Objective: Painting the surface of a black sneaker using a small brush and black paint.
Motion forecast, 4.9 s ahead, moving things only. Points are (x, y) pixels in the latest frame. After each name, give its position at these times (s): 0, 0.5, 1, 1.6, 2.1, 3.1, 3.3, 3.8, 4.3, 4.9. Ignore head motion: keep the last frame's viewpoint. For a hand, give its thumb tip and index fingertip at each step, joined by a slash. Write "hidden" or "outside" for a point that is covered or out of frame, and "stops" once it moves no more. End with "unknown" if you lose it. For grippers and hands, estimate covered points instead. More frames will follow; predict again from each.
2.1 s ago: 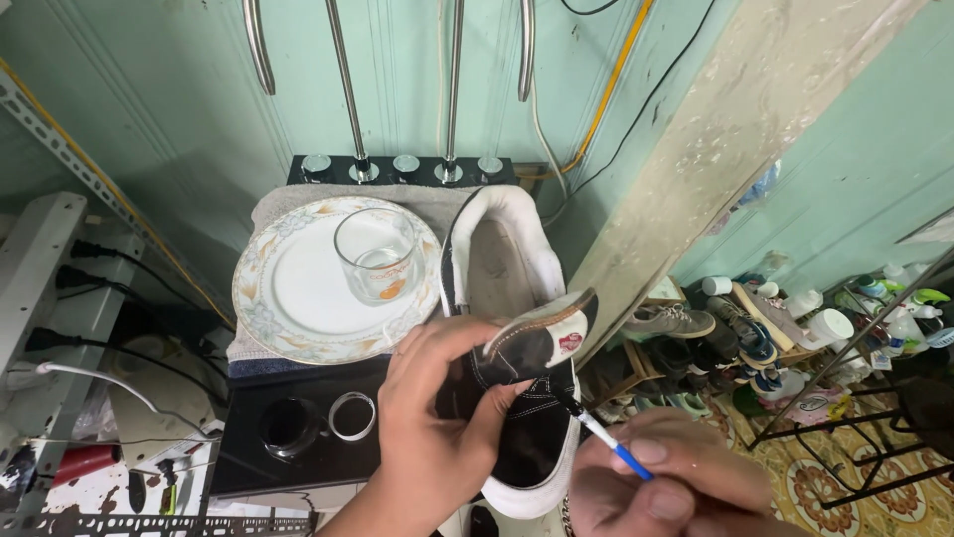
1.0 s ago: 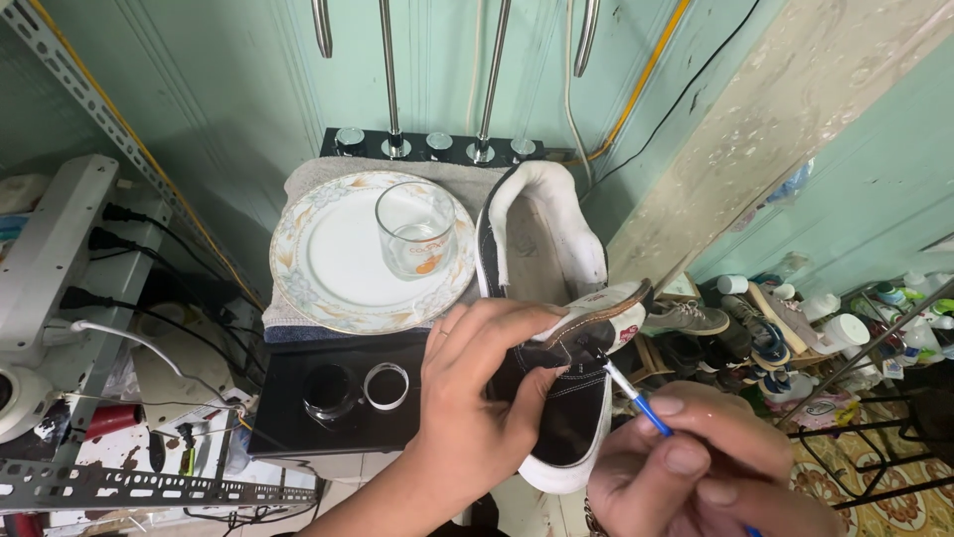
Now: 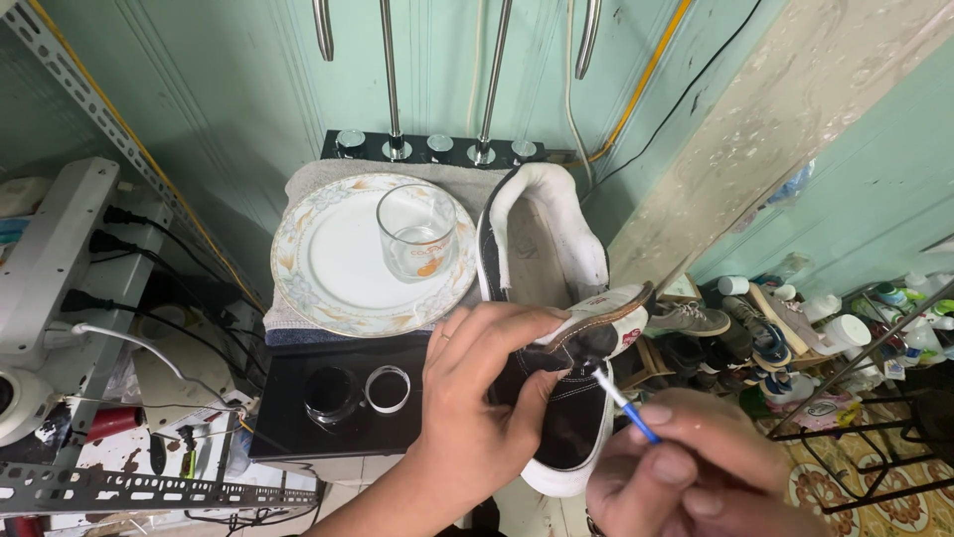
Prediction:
small blue paintbrush: (638, 421) (642, 414) (632, 422) (634, 426) (636, 429) (640, 432) (640, 430) (645, 430) (656, 421) (661, 434)
right hand: (675, 426)/(709, 460) (681, 428)/(718, 464) (677, 436)/(715, 464) (669, 453)/(711, 475) (663, 456)/(704, 479) (683, 471)/(716, 493) (664, 455)/(704, 480) (661, 459)/(696, 475) (688, 430)/(725, 460) (708, 454)/(745, 482)

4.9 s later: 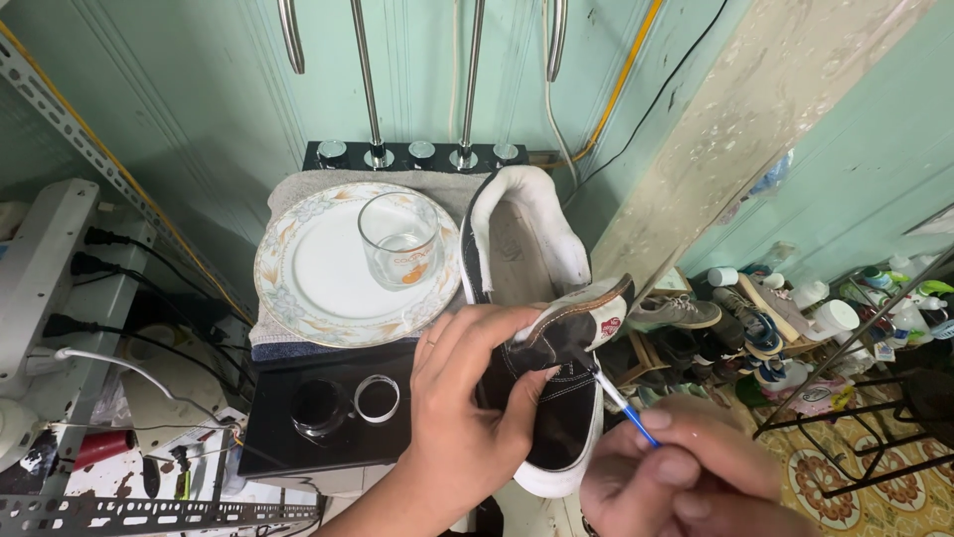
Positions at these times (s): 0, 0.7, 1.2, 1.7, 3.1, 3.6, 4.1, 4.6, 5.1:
small blue paintbrush: (641, 427) (714, 502) (498, 447) (384, 363) (641, 506) (749, 424) (688, 420) (678, 417) (678, 425)
left hand: (539, 371)/(533, 317) (537, 418)/(467, 339) (367, 426)/(254, 392) (359, 431)/(276, 389) (349, 451)/(228, 424) (556, 386)/(482, 280) (542, 377)/(503, 290) stops
right hand: (686, 443)/(722, 469) (850, 487)/(804, 477) (459, 431)/(497, 412) (345, 380)/(338, 361) (624, 509)/(651, 492) (756, 401)/(781, 427) (675, 394)/(723, 411) (660, 392)/(708, 409) (661, 402)/(713, 421)

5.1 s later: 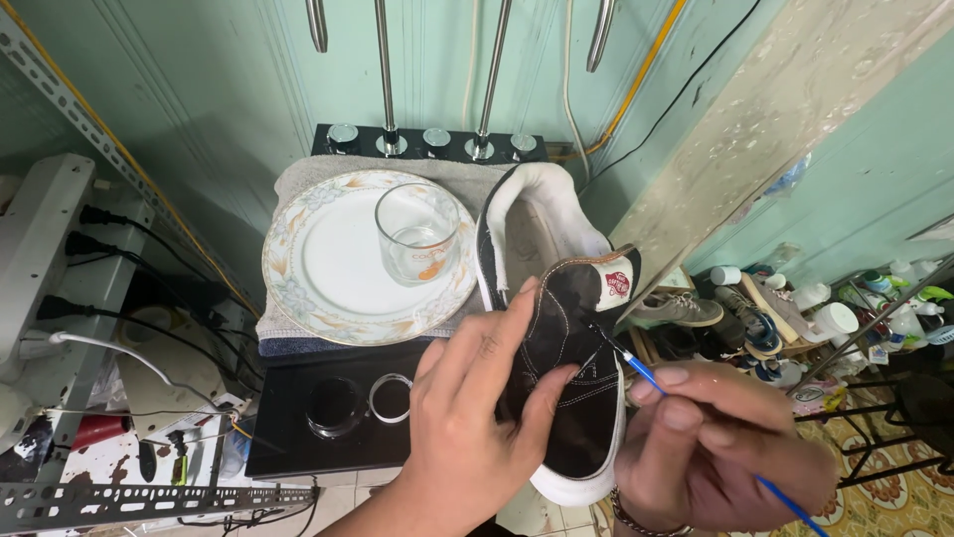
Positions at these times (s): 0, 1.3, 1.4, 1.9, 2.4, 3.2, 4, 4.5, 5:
small blue paintbrush: (701, 424) (698, 425) (698, 427) (701, 433) (702, 438) (693, 437) (651, 531) (433, 393) (452, 378)
black sneaker with white sole: (562, 331) (564, 333) (565, 333) (567, 332) (568, 331) (567, 332) (513, 354) stops
small jar of black paint: (334, 406) (334, 406) (334, 406) (334, 406) (334, 406) (334, 406) (334, 406) (348, 396) (353, 402)
left hand: (562, 374)/(526, 284) (563, 375)/(527, 285) (563, 375)/(527, 285) (565, 375)/(529, 284) (564, 374)/(530, 286) (563, 374)/(529, 286) (462, 521)/outside (365, 432)/(287, 398) (360, 439)/(290, 398)
right hand: (684, 399)/(737, 420) (671, 393)/(716, 408) (666, 391)/(711, 408) (670, 397)/(720, 421) (676, 406)/(735, 426) (663, 410)/(717, 427) (687, 487)/(738, 488) (382, 383)/(412, 372) (379, 388)/(402, 371)

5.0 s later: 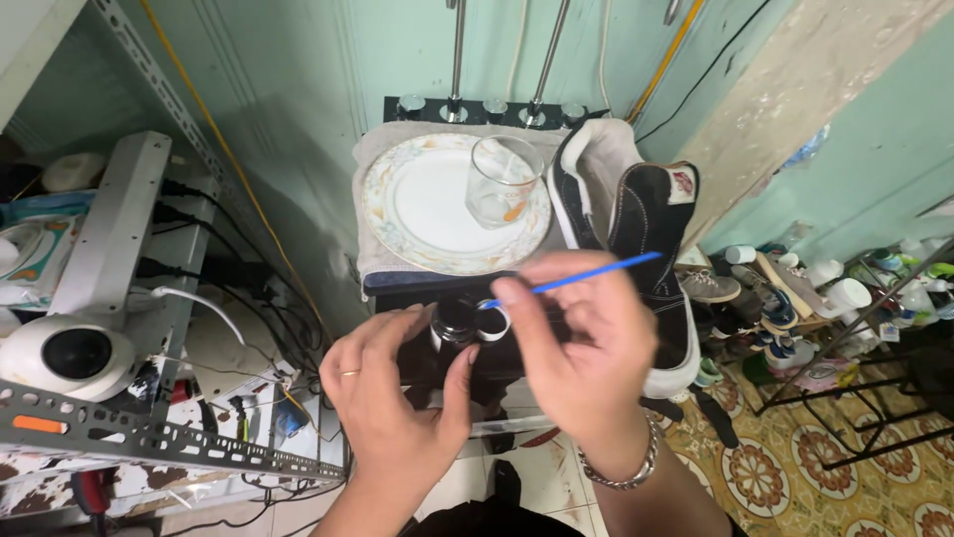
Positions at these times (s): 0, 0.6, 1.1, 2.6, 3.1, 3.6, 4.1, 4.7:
small blue paintbrush: (566, 280) (608, 300) (701, 391) (765, 292) (772, 298) (768, 300) (766, 300) (776, 300)
black sneaker with white sole: (634, 246) (634, 246) (634, 246) (674, 223) stops
left hand: (467, 351)/(415, 308) (465, 351)/(417, 309) (475, 355)/(406, 315) (652, 322)/(608, 232) stops
right hand: (499, 293)/(522, 276) (549, 296)/(585, 288) (660, 368)/(696, 364) (742, 287)/(800, 285) (738, 296)/(786, 278) (748, 284)/(800, 277) (725, 292)/(783, 282) (757, 281)/(809, 287)

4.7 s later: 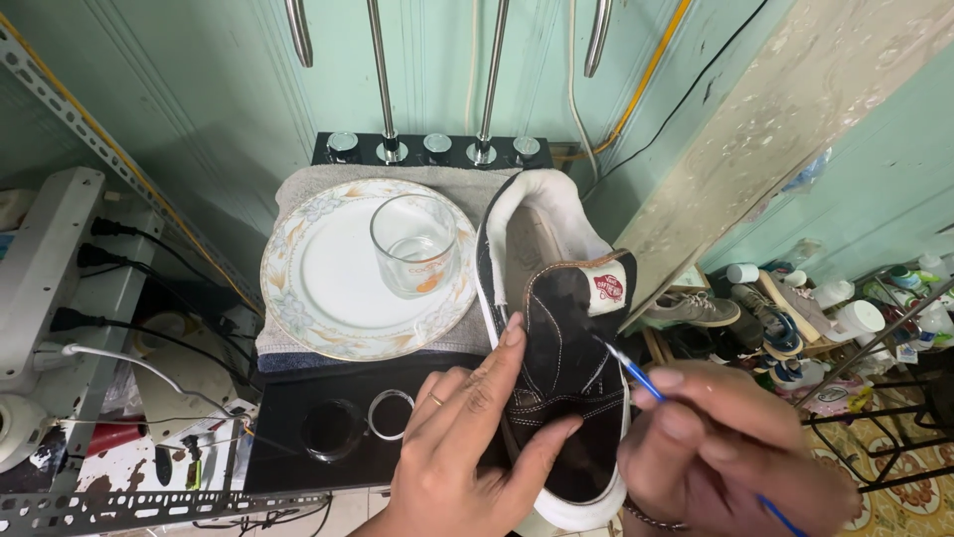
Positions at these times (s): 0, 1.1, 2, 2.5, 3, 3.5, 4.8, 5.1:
small blue paintbrush: (693, 431) outside (483, 394) (523, 437) (822, 514) (768, 470) (676, 451) (680, 454)
black sneaker with white sole: (560, 343) (503, 367) (503, 367) (503, 367) (503, 367) (557, 374) (570, 360) (572, 361)
small jar of black paint: (331, 428) (331, 428) (352, 423) (346, 428) (343, 440) stops
left hand: (564, 428)/(507, 329) (368, 469)/(260, 453) (370, 448)/(285, 410) (366, 453)/(287, 419) (546, 516)/(512, 447) (560, 413)/(536, 314) (564, 424)/(566, 358) (565, 424)/(567, 359)
right hand: (672, 403)/(733, 418) outside (433, 388)/(458, 372) (481, 415)/(517, 413) (855, 501)/(846, 512) (777, 459)/(780, 476) (728, 502)/(740, 501) (724, 502)/(739, 518)

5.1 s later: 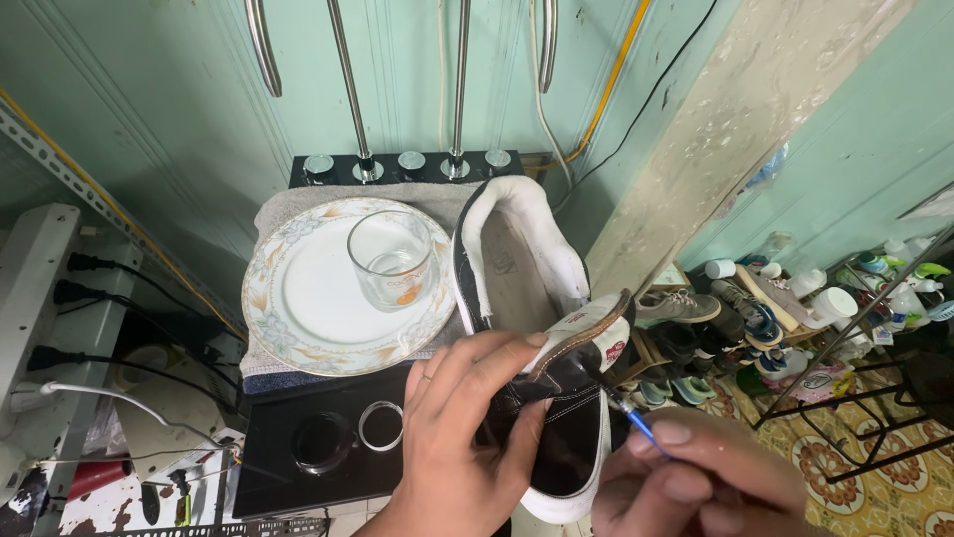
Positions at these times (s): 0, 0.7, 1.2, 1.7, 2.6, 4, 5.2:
small blue paintbrush: (642, 428) (656, 427) (643, 436) (642, 439) hidden outside (694, 431)
black sneaker with white sole: (535, 346) (541, 346) (544, 343) (544, 344) (443, 379) (443, 379) (529, 345)
left hand: (536, 410)/(531, 344) (538, 408)/(532, 346) (538, 407)/(533, 345) (538, 408)/(532, 343) outside (344, 496)/(274, 515) (512, 373)/(494, 297)
right hand: (682, 467)/(700, 484) (711, 468)/(710, 480) (700, 474)/(716, 483) (701, 472)/(679, 453) unknown

